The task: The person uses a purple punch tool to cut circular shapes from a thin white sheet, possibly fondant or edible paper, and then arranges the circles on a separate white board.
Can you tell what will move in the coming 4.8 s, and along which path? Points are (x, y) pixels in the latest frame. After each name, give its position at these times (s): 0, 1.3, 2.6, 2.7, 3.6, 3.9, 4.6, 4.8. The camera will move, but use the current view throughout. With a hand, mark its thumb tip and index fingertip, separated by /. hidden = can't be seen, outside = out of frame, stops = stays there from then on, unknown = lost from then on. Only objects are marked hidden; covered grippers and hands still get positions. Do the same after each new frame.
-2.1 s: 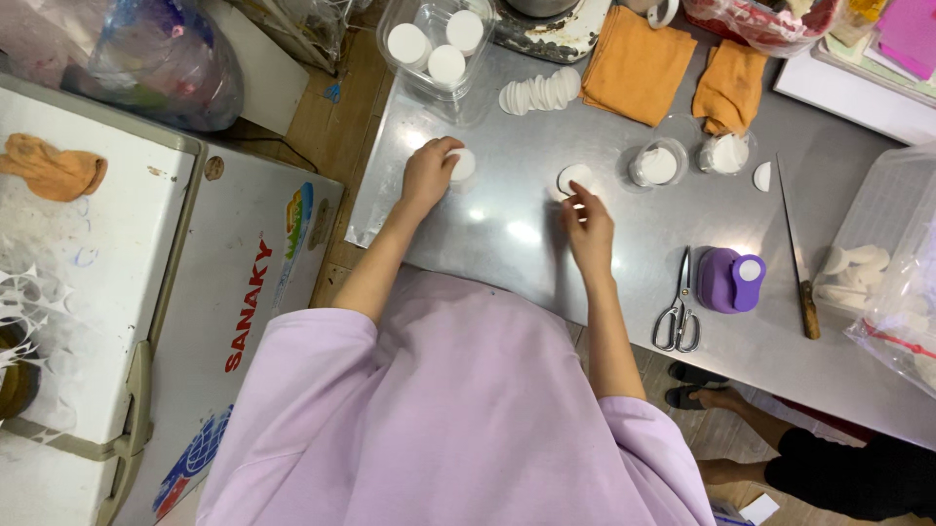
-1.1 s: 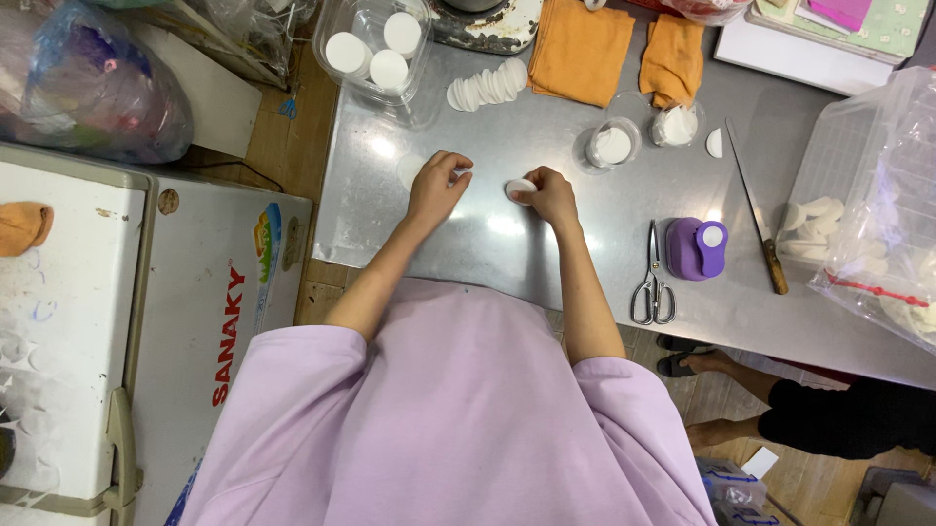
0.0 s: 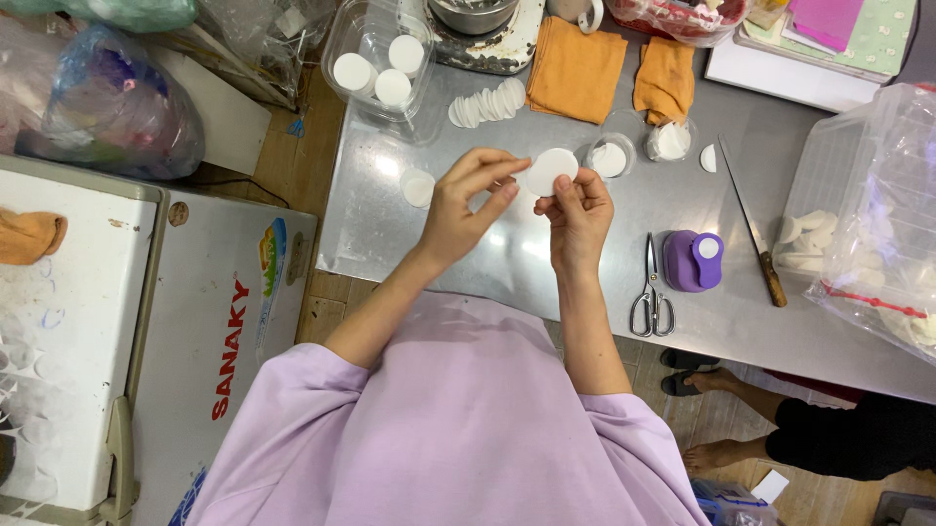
stack of white paper circles: (553, 171) (562, 175) (533, 216) (538, 220) (547, 215) stops
white paper circle: hidden (536, 171) (503, 235) (506, 237) (535, 194) (520, 199) (493, 206) (482, 206)
left hand: (514, 187)/(523, 161) (516, 172)/(516, 165) (530, 250)/(524, 228) (536, 252)/(530, 231) (521, 194)/(508, 181) (523, 200)/(510, 170) (497, 209)/(493, 190) (487, 200)/(487, 196)
right hand: (564, 176)/(562, 175) (569, 185)/(567, 184) (550, 220)/(525, 206) (558, 225)/(527, 205) (538, 203)/(543, 197) (527, 206)/(530, 204) (497, 214)/(498, 213) (488, 217)/(487, 210)

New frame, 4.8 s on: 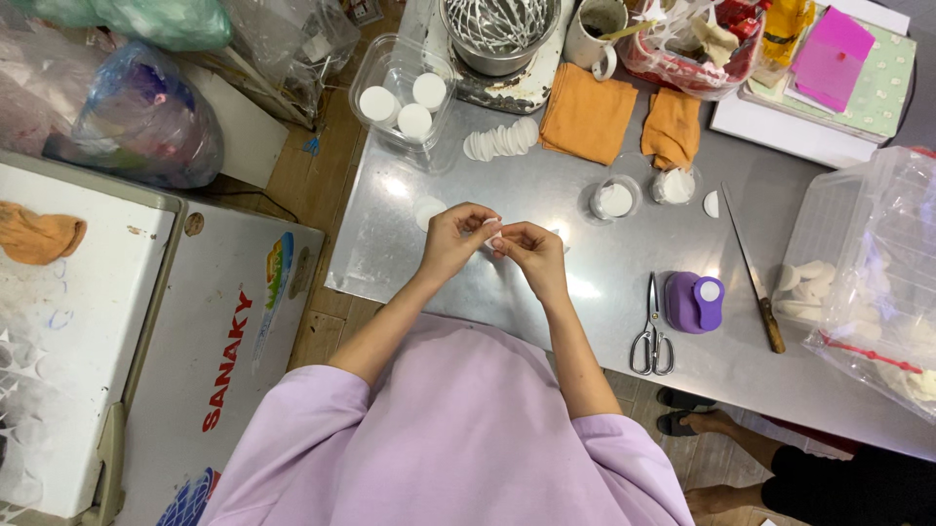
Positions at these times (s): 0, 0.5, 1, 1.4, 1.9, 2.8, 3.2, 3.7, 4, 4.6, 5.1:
stack of white paper circles: (559, 243) (559, 243) (559, 243) (552, 234) (516, 235) (535, 250) (548, 234) (554, 206) (557, 217) (544, 230) (536, 256)
white paper circle: (491, 229) (480, 206) (462, 136) (468, 137) (468, 137) (468, 137) (468, 137) hidden hidden hidden hidden
white paper circle: hidden hidden hidden hidden hidden hidden hidden hidden hidden (534, 208) (512, 209)
left hand: (497, 224)/(496, 220) (481, 210)/(476, 194) (467, 144)/(455, 126) (469, 172)/(459, 151) (500, 234)/(495, 215) (497, 188)/(497, 189) (521, 211)/(517, 201) (533, 216)/(537, 204) (549, 241)/(541, 221) (523, 205)/(516, 210) (501, 203)/(496, 210)
right hand: (496, 240)/(496, 233) (492, 214)/(489, 226) (518, 249)/(516, 244) (547, 246)/(571, 232) (511, 246)/(526, 235) (527, 260)/(536, 236) (542, 235)/(550, 222) (572, 214)/(561, 195) (565, 218)/(567, 196) (552, 223)/(554, 202) (522, 271)/(533, 244)

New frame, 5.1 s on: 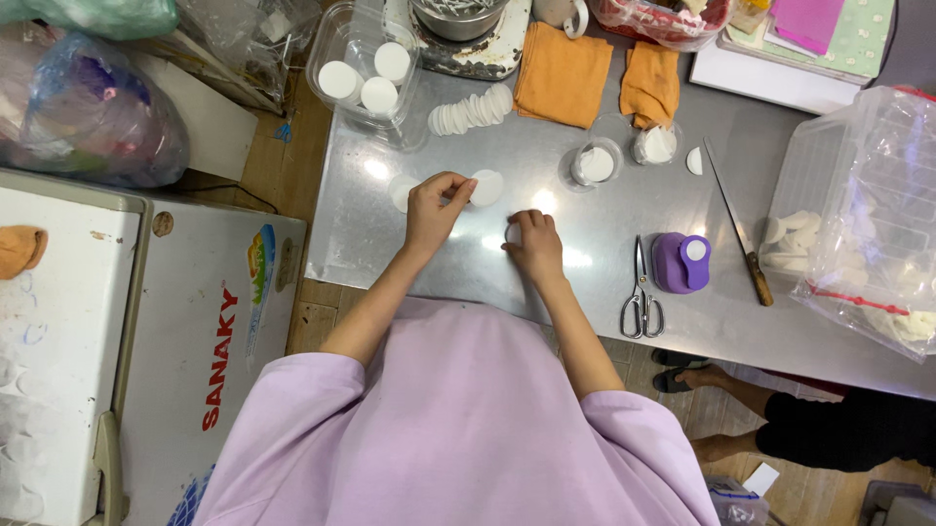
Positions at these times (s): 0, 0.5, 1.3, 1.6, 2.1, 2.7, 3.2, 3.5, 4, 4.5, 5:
stack of white paper circles: (516, 232) (513, 230) (515, 222) (508, 221) (512, 217) (512, 220) (503, 228) (494, 228) (484, 229) (490, 206) (496, 185)
white paper circle: (486, 187) (493, 198) (591, 202) (620, 177) (594, 151) hidden hidden hidden hidden hidden hidden
left hand: (473, 182)/(470, 189) (484, 194)/(482, 200) (511, 215)/(507, 206) (500, 219)/(503, 215) (503, 221)/(505, 213) (507, 235)/(516, 203) (505, 238)/(504, 214) (492, 237)/(496, 218) (490, 233)/(489, 214) (482, 199)/(482, 186) (490, 179)/(487, 159)
right hand: (504, 249)/(513, 221) (500, 197)/(504, 189) (603, 202)/(606, 198) (632, 182)/(640, 179) (606, 146)/(610, 139) (600, 161)/(602, 155) (522, 237)/(527, 226) (507, 250)/(517, 238) (494, 248)/(506, 237) (507, 213)/(513, 198) (531, 185)/(526, 179)

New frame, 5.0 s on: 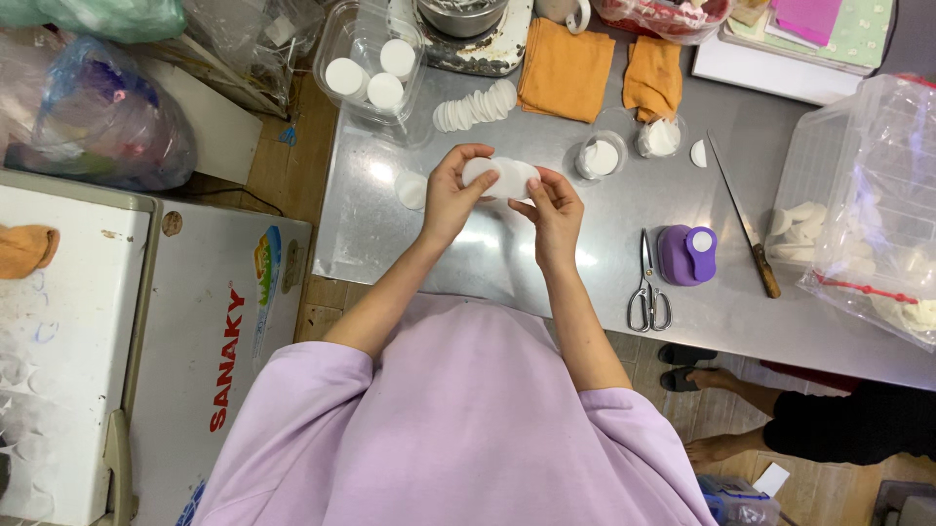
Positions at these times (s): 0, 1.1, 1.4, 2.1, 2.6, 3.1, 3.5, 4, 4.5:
stack of white paper circles: (500, 178) (482, 190) (410, 190) (432, 209) (462, 199) (480, 188) (432, 180) (320, 168) (304, 119)
thin pile of white circles: (412, 190) (412, 190) (412, 190) (431, 211) hidden hidden hidden hidden hidden
left hand: (495, 173)/(491, 154) (476, 197)/(487, 167) (402, 187)/(409, 167) (430, 216)/(424, 192) (460, 209)/(470, 184) (477, 201)/(485, 164) (416, 189)/(414, 174) (315, 200)/(298, 134) (292, 145)/(273, 80)
right hand: (535, 179)/(530, 173) (485, 206)/(491, 173) (493, 211)/(502, 175) (466, 209)/(455, 204) (491, 186)/(459, 192) (502, 172)/(472, 163) (456, 169)/(433, 182) (328, 166)/(329, 158) (320, 123)/(331, 117)

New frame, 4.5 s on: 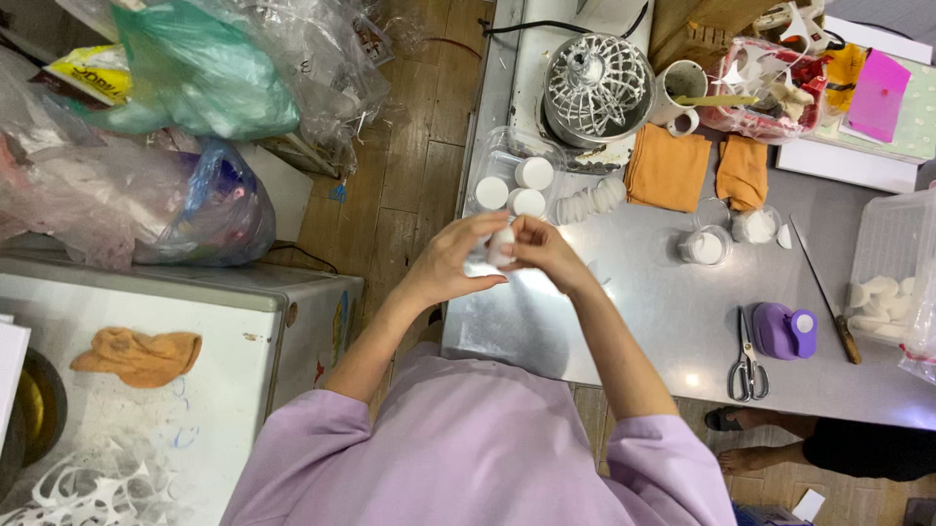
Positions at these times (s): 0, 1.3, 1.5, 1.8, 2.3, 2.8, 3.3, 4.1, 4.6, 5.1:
stack of white paper circles: (500, 245) (533, 209) (545, 196) stops
small clear cup of white circles: (706, 245) (706, 245) (706, 245) (706, 245) (706, 245) (692, 237) (666, 302) (663, 311) stops
left hand: (504, 277)/(500, 226) (491, 240)/(488, 222) (498, 250)/(497, 233) (492, 276)/(489, 261) (554, 321)/(552, 307) (648, 360)/(647, 345) (655, 323)/(648, 284) (636, 325)/(637, 287) (642, 325)/(635, 291) (643, 325)/(631, 282)
right hand: (505, 244)/(506, 233) (547, 179)/(547, 176) (554, 191)/(550, 171) (554, 205)/(550, 186) (661, 283)/(671, 267) (710, 241)/(708, 238) (672, 301)/(669, 301) (651, 334)/(651, 292) (655, 332)/(659, 295) (660, 334)/(660, 283)

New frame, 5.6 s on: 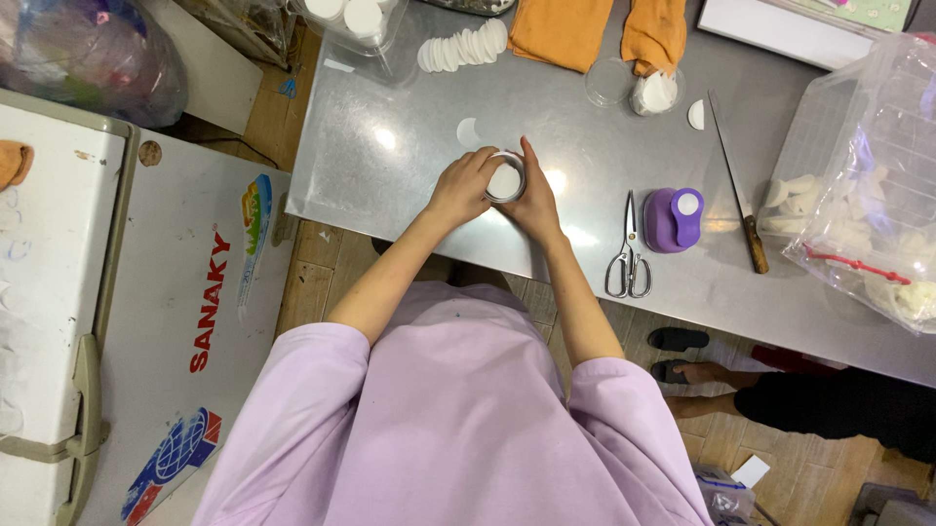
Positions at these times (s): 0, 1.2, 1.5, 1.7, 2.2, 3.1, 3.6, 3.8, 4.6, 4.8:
small clear cup of white circles: (503, 178) (523, 167) (519, 163) (514, 165) (549, 164) (559, 164) (559, 164) (559, 164) (605, 154) (657, 147)
white half-circle piece: (696, 114) (696, 114) (696, 114) (696, 114) (696, 114) (689, 110) (565, 139) (565, 142) hidden hidden
left hand: (487, 199)/(501, 158) (550, 206)/(519, 141) (530, 196)/(511, 139) (531, 200)/(512, 145) (495, 208)/(480, 165) (473, 198)/(458, 166) (487, 199)/(476, 166) (487, 205)/(476, 175) (477, 217)/(466, 187) (473, 220)/(463, 192)
right hand: (484, 204)/(524, 137) (501, 186)/(533, 135) (505, 184)/(539, 130) (502, 185)/(534, 132) (531, 183)/(574, 138) (672, 118)/(693, 106) (567, 148)/(569, 142) (566, 151)/(569, 146) (593, 176)/(625, 120) (644, 168)/(687, 120)

